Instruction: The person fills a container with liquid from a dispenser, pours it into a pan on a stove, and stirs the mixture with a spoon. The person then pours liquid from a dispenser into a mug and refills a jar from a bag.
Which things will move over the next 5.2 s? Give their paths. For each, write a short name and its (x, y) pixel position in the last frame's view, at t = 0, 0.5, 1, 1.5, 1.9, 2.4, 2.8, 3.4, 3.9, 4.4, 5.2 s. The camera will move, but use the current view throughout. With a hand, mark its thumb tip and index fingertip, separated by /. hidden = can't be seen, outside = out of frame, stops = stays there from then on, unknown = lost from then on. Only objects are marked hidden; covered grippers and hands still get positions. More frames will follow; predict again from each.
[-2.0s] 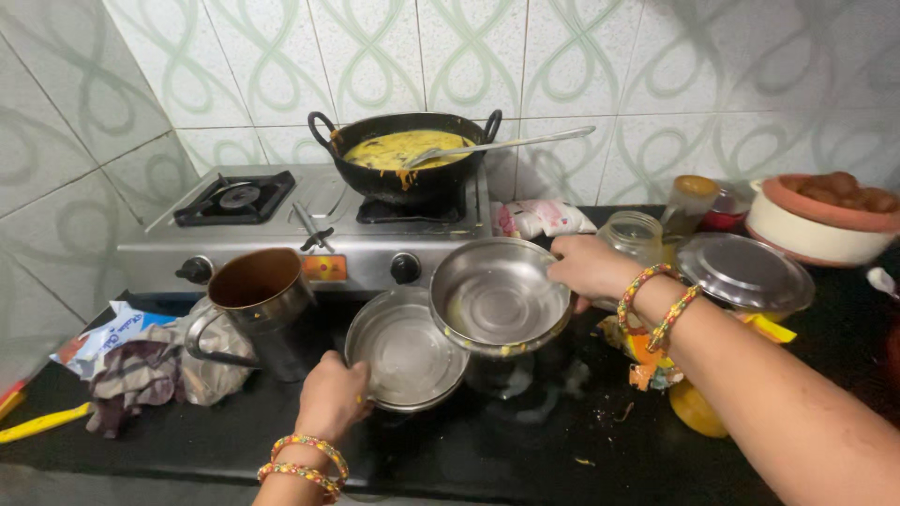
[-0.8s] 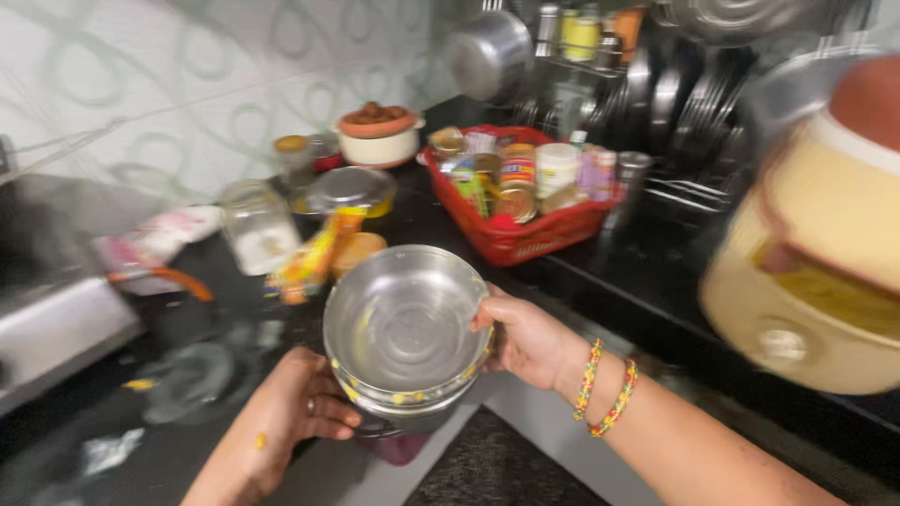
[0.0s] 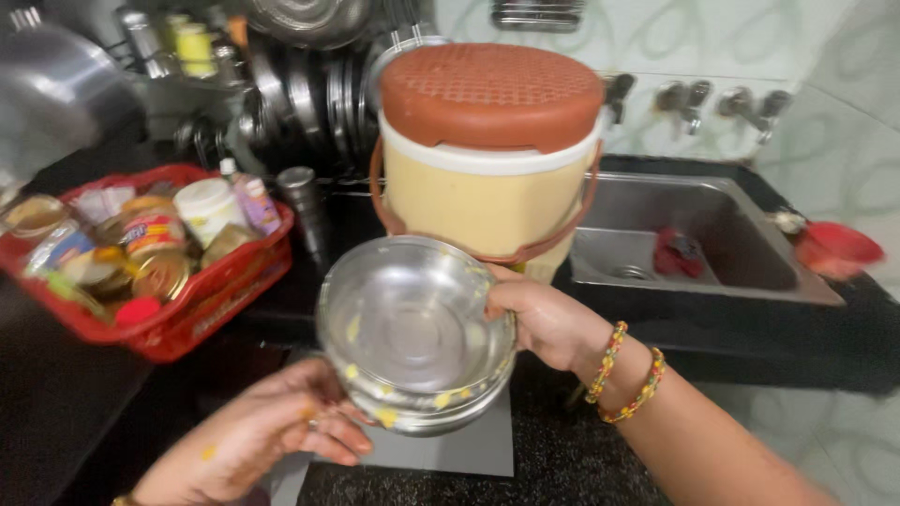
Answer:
shallow steel bowl with yellow smears: (415, 318) (610, 278) (669, 216) (647, 253) (586, 268) (586, 268) (586, 268) hidden hidden hidden hidden
deeper steel bowl: (425, 408) (603, 336) (675, 246) (663, 271) (669, 295) (669, 295) hidden hidden hidden hidden hidden
left hand: (321, 399)/(352, 391) (475, 382)/(493, 378) (601, 316)/(600, 323) (620, 305)/(616, 314) (632, 293)/(628, 303) (640, 271)/(634, 282) (519, 302)/(522, 307) outside outside outside outside
right hand: (488, 313)/(449, 275) (667, 273)/(631, 250) (722, 229)/(712, 235) (680, 255)/(676, 261) (664, 241)/(664, 244) (674, 144)/(670, 127) (671, 88)/(658, 78) (71, 398)/(16, 402) outside outside outside

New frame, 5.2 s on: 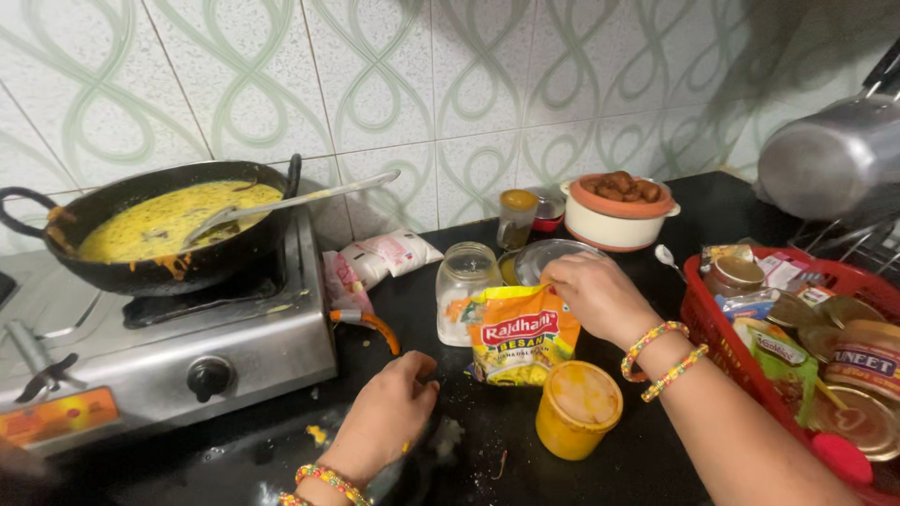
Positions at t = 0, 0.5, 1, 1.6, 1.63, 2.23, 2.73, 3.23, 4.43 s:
yellow-orange Rajdhani besan bag: (522, 335) (517, 349) (514, 338) (496, 331) (496, 331) hidden hidden hidden hidden
left hand: (434, 385)/(429, 364) (442, 368)/(439, 339) (477, 343)/(476, 303) (658, 316)/(672, 270) (672, 313)/(685, 267) outside outside outside outside
right hand: (554, 285)/(549, 282) (566, 316)/(546, 299) (570, 294)/(551, 268) (764, 274)/(764, 245) (786, 266)/(785, 238) outside unknown

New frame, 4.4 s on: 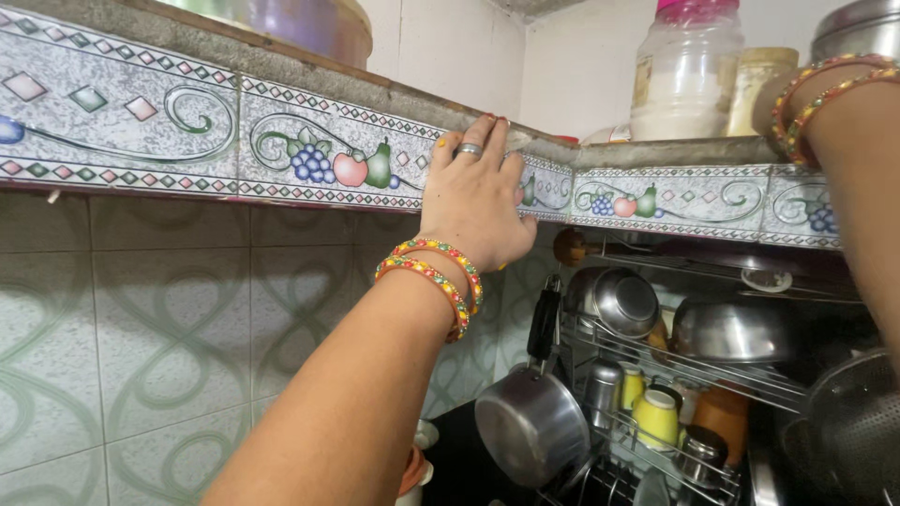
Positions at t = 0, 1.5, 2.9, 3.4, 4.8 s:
cream plastic flour jar: (762, 96) (762, 96) (746, 87) (726, 74) (770, 58)
round beige jar lid: (766, 56) (766, 56) hidden (726, 32) (798, 42)
left hand: (528, 214)/(509, 164) (556, 160)/(520, 123) (545, 135)/(525, 111) (542, 143)/(519, 113) (530, 146)/(508, 111)
right hand: (731, 88)/(794, 43) (756, 43)/(791, 6) (748, 89)/(768, 52) (730, 85)/(759, 38) (770, 87)/outside

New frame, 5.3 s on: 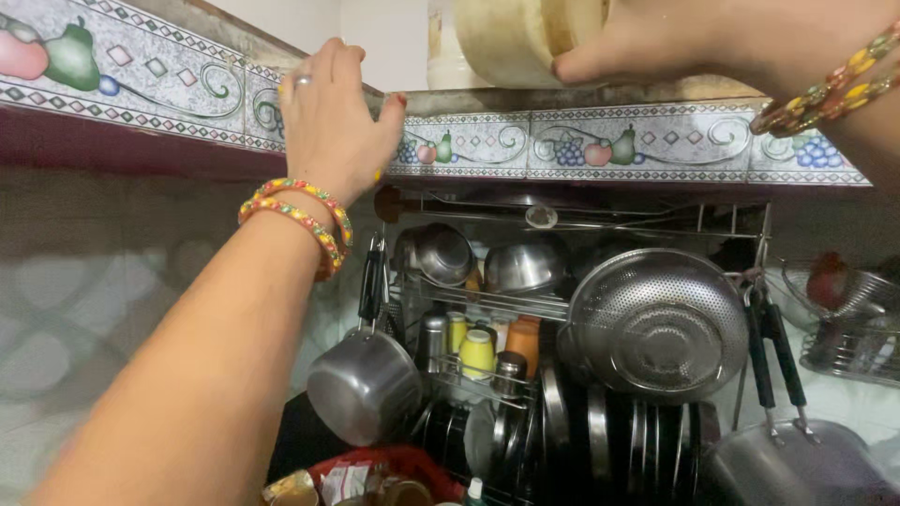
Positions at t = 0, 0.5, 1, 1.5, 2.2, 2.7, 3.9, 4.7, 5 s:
cream plastic flour jar: (520, 35) (322, 245) outside hidden hidden hidden hidden hidden hidden
round beige jar lid: (579, 25) (520, 170) hidden hidden hidden hidden hidden hidden outside
left hand: (392, 102)/(355, 64) (48, 247)/(265, 232) unknown

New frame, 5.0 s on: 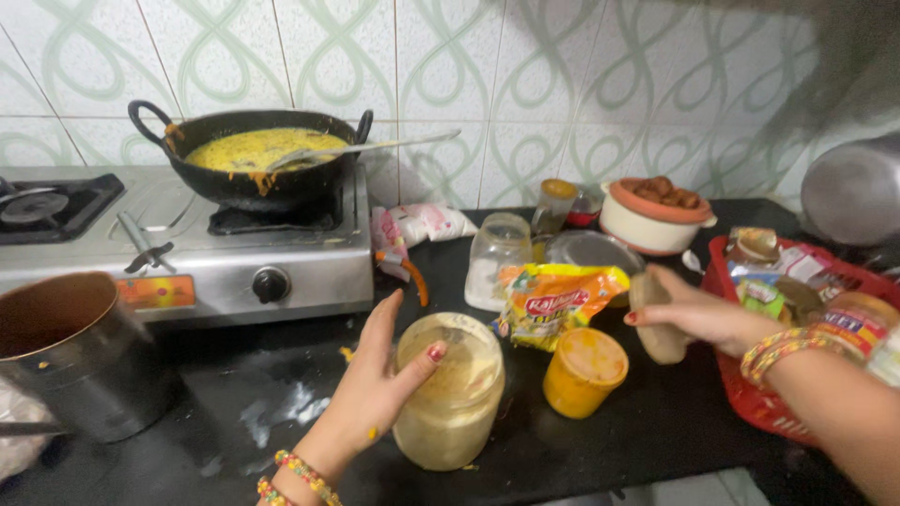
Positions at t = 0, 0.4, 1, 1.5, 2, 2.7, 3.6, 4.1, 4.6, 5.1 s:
yellow-orange Rajdhani besan bag: (558, 305) (558, 305) (556, 304) (552, 279) (587, 215) (522, 274) (512, 277) (505, 280) (489, 278) (491, 286)
round beige jar lid: (657, 318) (668, 337) (662, 364) stops
left hand: (439, 355)/(394, 295) (463, 326)/(439, 295) (542, 287)/(541, 262) (543, 241)/(544, 237) (597, 158)/(589, 147) (474, 294)/(462, 235) (434, 328)/(430, 303) (419, 341)/(410, 319) (422, 331)/(432, 317) (415, 317)/(418, 295)
right hand: (627, 314)/(646, 266) (626, 340)/(631, 290) (597, 354)/(592, 309) (607, 314)/(597, 302) (602, 298)/(585, 274) (562, 296)/(539, 274) (565, 282)/(553, 241) (564, 279)/(565, 243) (558, 280)/(564, 221) (561, 278)/(565, 229)

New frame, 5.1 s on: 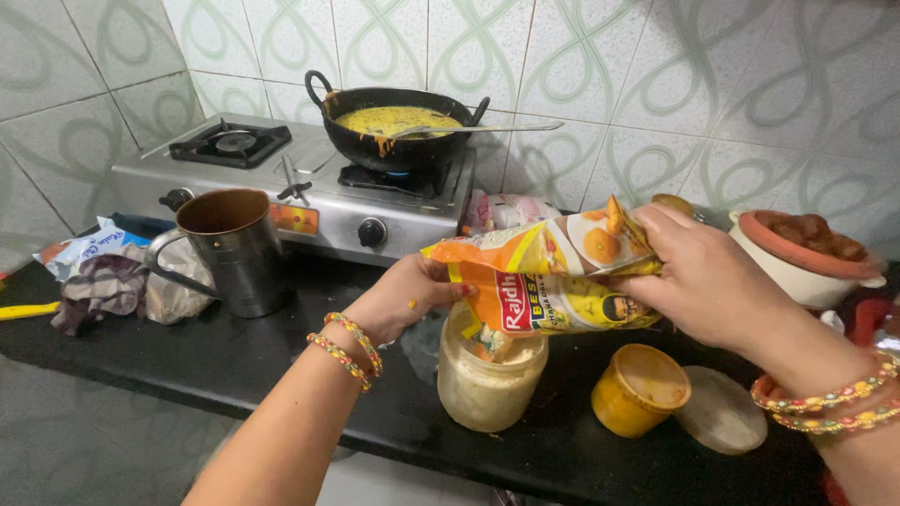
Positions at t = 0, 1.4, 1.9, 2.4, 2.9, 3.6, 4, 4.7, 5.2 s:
yellow-orange Rajdhani besan bag: (548, 277) (546, 282) (523, 270) (520, 269) (525, 251) (543, 293) (537, 273) (529, 281) (514, 276)
left hand: (472, 288)/(483, 271) (520, 265)/(530, 249) (496, 246)/(505, 242) (495, 254)/(505, 239) (513, 238)/(518, 230) (506, 306)/(518, 248) (471, 279)/(462, 266) (484, 277)/(493, 260) (513, 331)/(500, 253)
right hand: (614, 281)/(632, 232) (557, 263)/(567, 225) (594, 296)/(584, 270) (609, 254)/(594, 243) (618, 244)/(607, 233) (598, 282)/(577, 258) (599, 253)/(585, 228) (579, 255)/(541, 221) (535, 251)/(518, 224)

